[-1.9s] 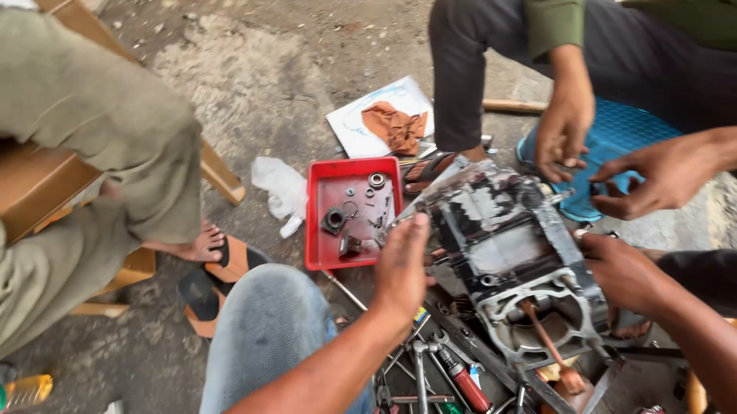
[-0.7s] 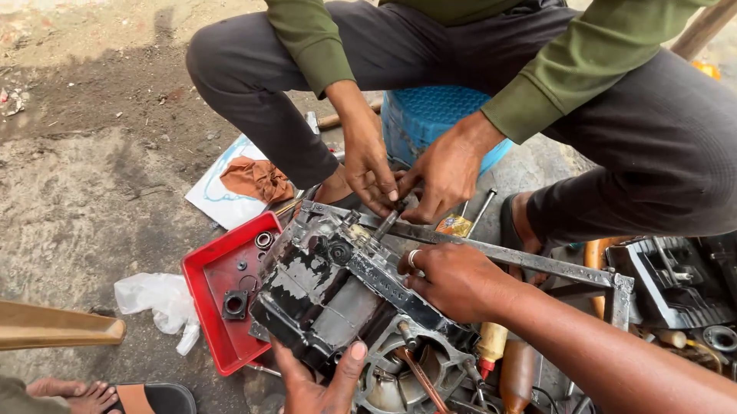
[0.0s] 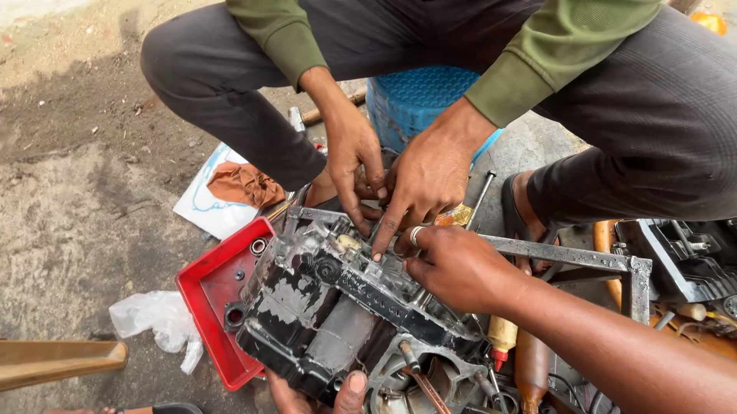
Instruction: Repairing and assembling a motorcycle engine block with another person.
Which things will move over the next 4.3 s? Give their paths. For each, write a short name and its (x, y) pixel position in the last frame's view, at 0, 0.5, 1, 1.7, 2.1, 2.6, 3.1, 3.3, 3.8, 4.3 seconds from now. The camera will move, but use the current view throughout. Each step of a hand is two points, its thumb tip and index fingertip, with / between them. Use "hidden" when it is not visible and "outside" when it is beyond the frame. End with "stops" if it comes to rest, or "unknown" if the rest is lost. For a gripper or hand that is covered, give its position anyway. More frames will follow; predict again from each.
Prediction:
black and silver engine crankcase: (351, 325) (361, 328) (353, 332) (376, 324) (355, 333) stops
right hand: (409, 266)/(406, 252) (416, 270)/(398, 248) (404, 286)/(378, 248) (413, 274)/(410, 259) (408, 291)/(400, 272) (420, 295)/(406, 276) (416, 295)/(401, 270) (415, 293)/(401, 266) (407, 284)/(402, 254) (393, 291)/(394, 261)

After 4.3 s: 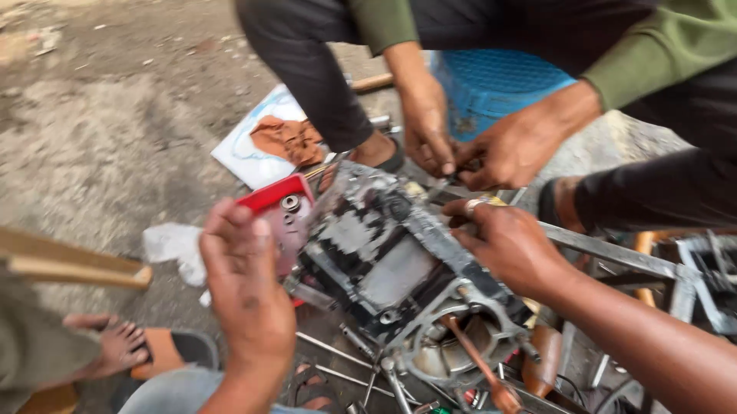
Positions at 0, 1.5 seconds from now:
black and silver engine crankcase: (405, 274) (419, 259)
left hand: (267, 231)/(244, 207) (337, 295)/(361, 286)
right hand: (447, 235)/(448, 212) (458, 217)/(460, 218)

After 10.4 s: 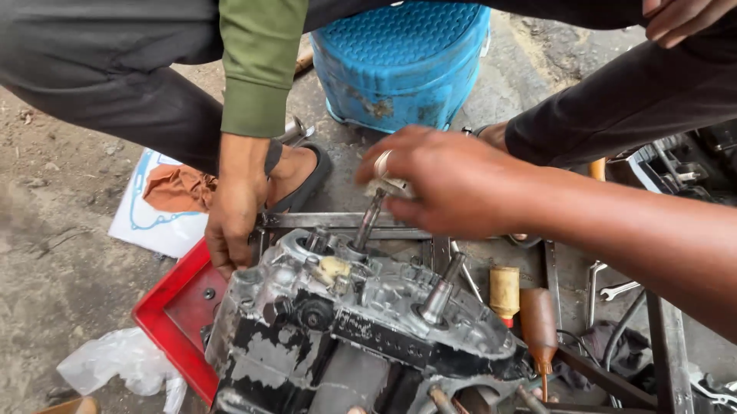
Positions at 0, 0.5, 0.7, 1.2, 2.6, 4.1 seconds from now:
black and silver engine crankcase: (342, 356) (330, 371) (325, 377) (303, 401) (330, 378) (330, 378)
right hand: (390, 220)/(364, 196) (495, 353)/(491, 295) outside/(517, 382) outside/(462, 404) (494, 289)/(487, 267) (495, 317)/(494, 297)

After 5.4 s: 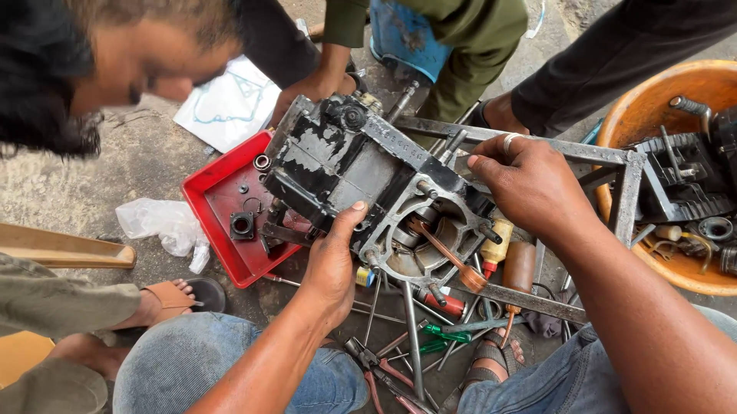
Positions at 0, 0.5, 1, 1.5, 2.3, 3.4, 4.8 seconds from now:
black and silver engine crankcase: (371, 182) (384, 174) (395, 171) (389, 170) (397, 176) (376, 192) (379, 195)
left hand: (358, 207)/(379, 211) (363, 203)/(377, 198) (368, 202)/(384, 193) (368, 204)/(386, 200) (371, 209)/(386, 201) (365, 218)/(380, 218) (366, 218)/(365, 215)
right hand: (476, 163)/(477, 158) (476, 163)/(482, 161) (485, 157)/(481, 160) (486, 158)/(484, 160) (491, 164)/(488, 168) (474, 171)/(477, 172) (485, 170)/(483, 175)

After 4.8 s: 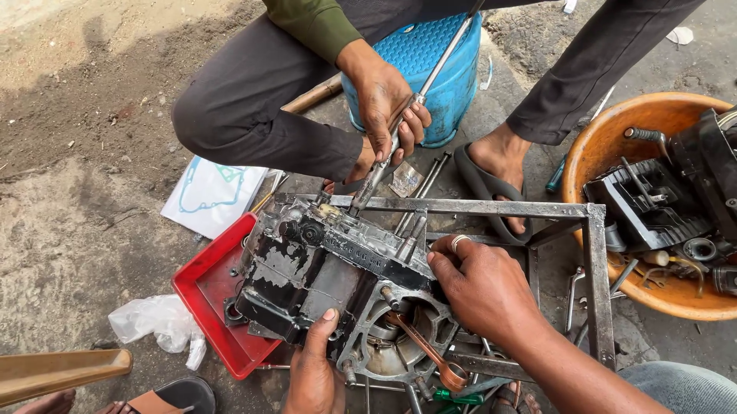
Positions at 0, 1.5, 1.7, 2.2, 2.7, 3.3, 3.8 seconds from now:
right hand: (433, 256)/(436, 255) (391, 286)/(451, 298) (391, 286)/(455, 301) (391, 287)/(454, 299) (393, 284)/(456, 300) (394, 282)/(455, 294) (392, 289)/(452, 299)

